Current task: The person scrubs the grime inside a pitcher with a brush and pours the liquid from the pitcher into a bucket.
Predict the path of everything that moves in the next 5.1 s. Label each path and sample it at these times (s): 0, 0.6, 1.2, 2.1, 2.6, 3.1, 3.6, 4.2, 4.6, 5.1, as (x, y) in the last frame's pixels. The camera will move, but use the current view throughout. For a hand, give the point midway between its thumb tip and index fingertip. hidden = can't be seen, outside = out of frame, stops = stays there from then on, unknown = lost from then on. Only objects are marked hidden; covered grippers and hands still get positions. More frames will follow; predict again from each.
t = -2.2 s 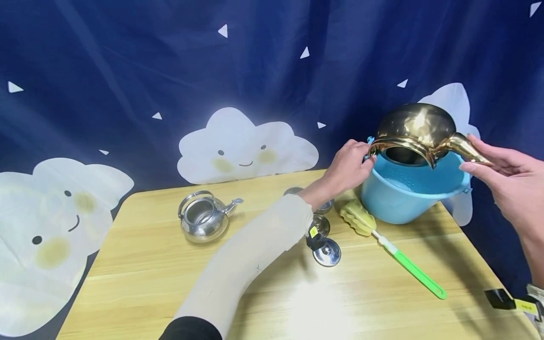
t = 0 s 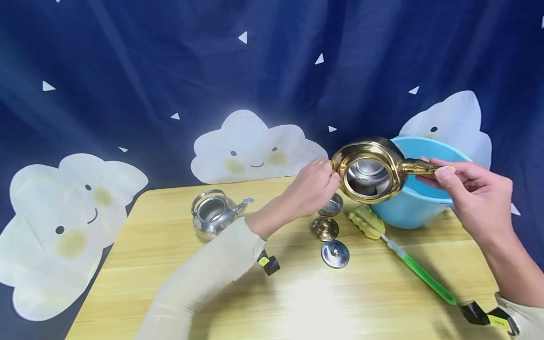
gold metal teapot: (371, 170) (349, 184) (333, 199) (304, 220) (292, 227) (287, 231) (284, 234) stops
left hand: (333, 179) (314, 188) (299, 202) (274, 221) (264, 226) (259, 229) (256, 232) (257, 227) stops
right hand: (435, 169) (407, 185) (383, 197) (347, 215) (332, 220) (325, 222) (321, 224) (319, 222) stops

